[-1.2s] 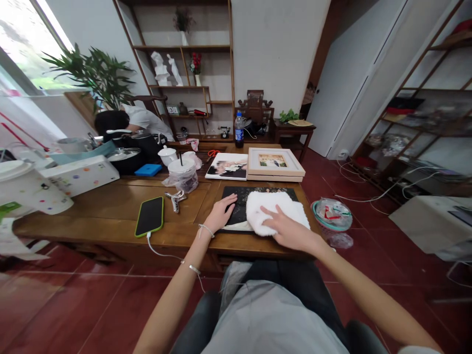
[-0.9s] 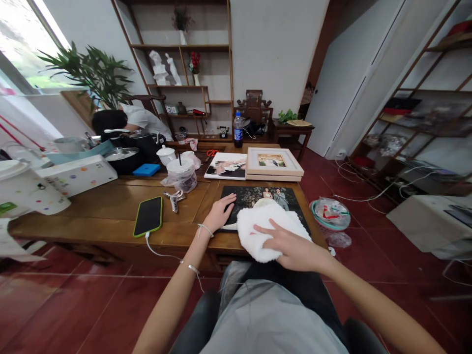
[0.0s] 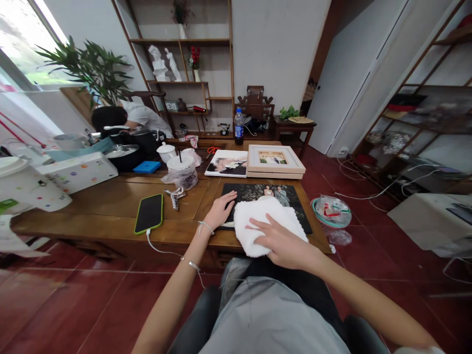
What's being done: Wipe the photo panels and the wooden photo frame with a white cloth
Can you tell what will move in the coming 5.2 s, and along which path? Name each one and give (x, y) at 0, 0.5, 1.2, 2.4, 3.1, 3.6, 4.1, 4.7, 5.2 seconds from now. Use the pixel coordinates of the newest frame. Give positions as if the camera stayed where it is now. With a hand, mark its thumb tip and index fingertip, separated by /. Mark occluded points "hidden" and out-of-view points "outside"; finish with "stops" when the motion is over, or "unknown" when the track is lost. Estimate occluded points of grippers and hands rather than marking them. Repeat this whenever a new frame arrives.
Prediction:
fluffy white cloth: (265, 224) (265, 187) (267, 219) (280, 208) (262, 188) (293, 196) (266, 206) (288, 206) (274, 213)
right hand: (275, 248)/(253, 247) (265, 200)/(251, 196) (275, 240)/(255, 236) (286, 225)/(268, 221) (260, 198)/(248, 195) (291, 208)/(278, 203) (276, 222)/(258, 221) (299, 222)/(280, 220) (286, 229)/(265, 230)

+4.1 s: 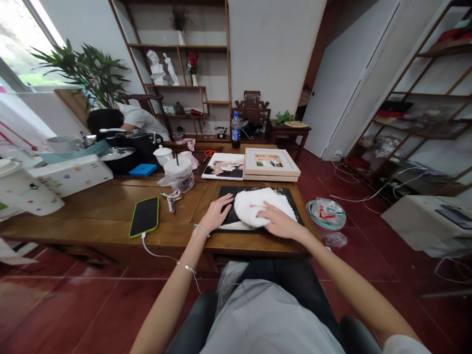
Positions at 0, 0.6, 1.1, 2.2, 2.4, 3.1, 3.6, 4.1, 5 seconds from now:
fluffy white cloth: (262, 208) (283, 208) (269, 216) (261, 229) (261, 209) (264, 221) (278, 192) (278, 217) (285, 197)
right hand: (271, 225)/(254, 223) (294, 224)/(275, 222) (281, 231)/(261, 232) (279, 253)/(256, 254) (268, 223)/(252, 221) (272, 244)/(251, 241) (282, 205)/(269, 202) (287, 241)/(268, 237) (283, 207)/(271, 202)

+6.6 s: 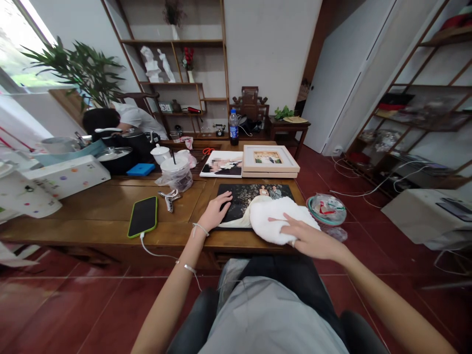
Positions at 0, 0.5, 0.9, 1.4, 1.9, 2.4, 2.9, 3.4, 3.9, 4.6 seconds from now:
fluffy white cloth: (281, 220) (278, 188) (281, 211) (279, 204) (278, 192) (278, 222) (268, 187) (266, 222) (265, 186) (270, 214)
right hand: (298, 243)/(278, 242) (278, 194)/(270, 192) (293, 233)/(278, 230) (283, 219)/(278, 219) (273, 202)/(273, 204) (289, 245)/(287, 248) (261, 193)/(258, 192) (275, 243)/(266, 246) (256, 193)/(255, 195) (274, 232)/(271, 234)

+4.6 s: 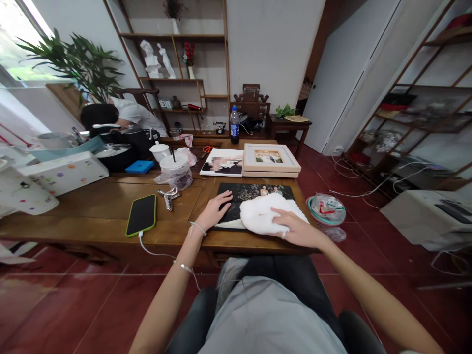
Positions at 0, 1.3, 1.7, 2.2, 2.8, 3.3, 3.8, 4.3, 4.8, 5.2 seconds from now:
fluffy white cloth: (271, 214) (272, 190) (264, 206) (268, 195) (258, 222) (264, 200) (260, 221) (250, 189) (271, 190) (286, 198)
right hand: (275, 233)/(272, 234) (265, 197)/(264, 198) (265, 226)/(249, 221) (271, 211)/(257, 208) (270, 244)/(250, 245) (262, 217)/(248, 211) (277, 241)/(257, 242) (246, 193)/(236, 193) (274, 199)/(264, 199) (287, 212)/(273, 209)

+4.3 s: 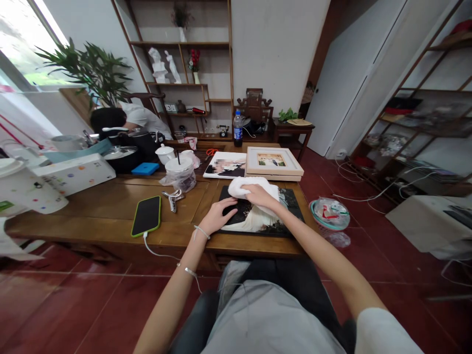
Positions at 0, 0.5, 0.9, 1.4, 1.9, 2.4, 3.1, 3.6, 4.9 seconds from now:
fluffy white cloth: (253, 192) (274, 193) (289, 202) (261, 214) (283, 194) (271, 237) (284, 201) (280, 222) (267, 192)
right hand: (249, 196)/(239, 196) (277, 202)/(267, 202) (290, 216)/(276, 212) (275, 231)/(260, 232) (289, 206)/(279, 205) (295, 267)/(272, 269) (293, 215)/(282, 216) (300, 241)/(281, 242) (266, 206)/(256, 205)

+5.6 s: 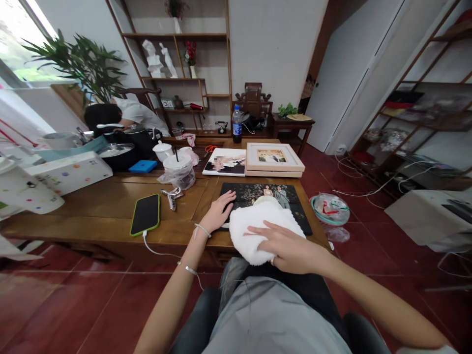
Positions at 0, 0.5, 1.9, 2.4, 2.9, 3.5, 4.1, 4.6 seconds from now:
fluffy white cloth: (263, 230) (270, 186) (274, 214) (245, 187) (297, 194) (288, 189) (286, 210) (281, 189)
right hand: (279, 256)/(257, 257) (264, 197)/(257, 195) (285, 228)/(271, 232) (239, 190)/(232, 189) (294, 196)/(286, 193) (285, 197)/(278, 197) (299, 224)/(286, 222) (280, 202)/(271, 200)

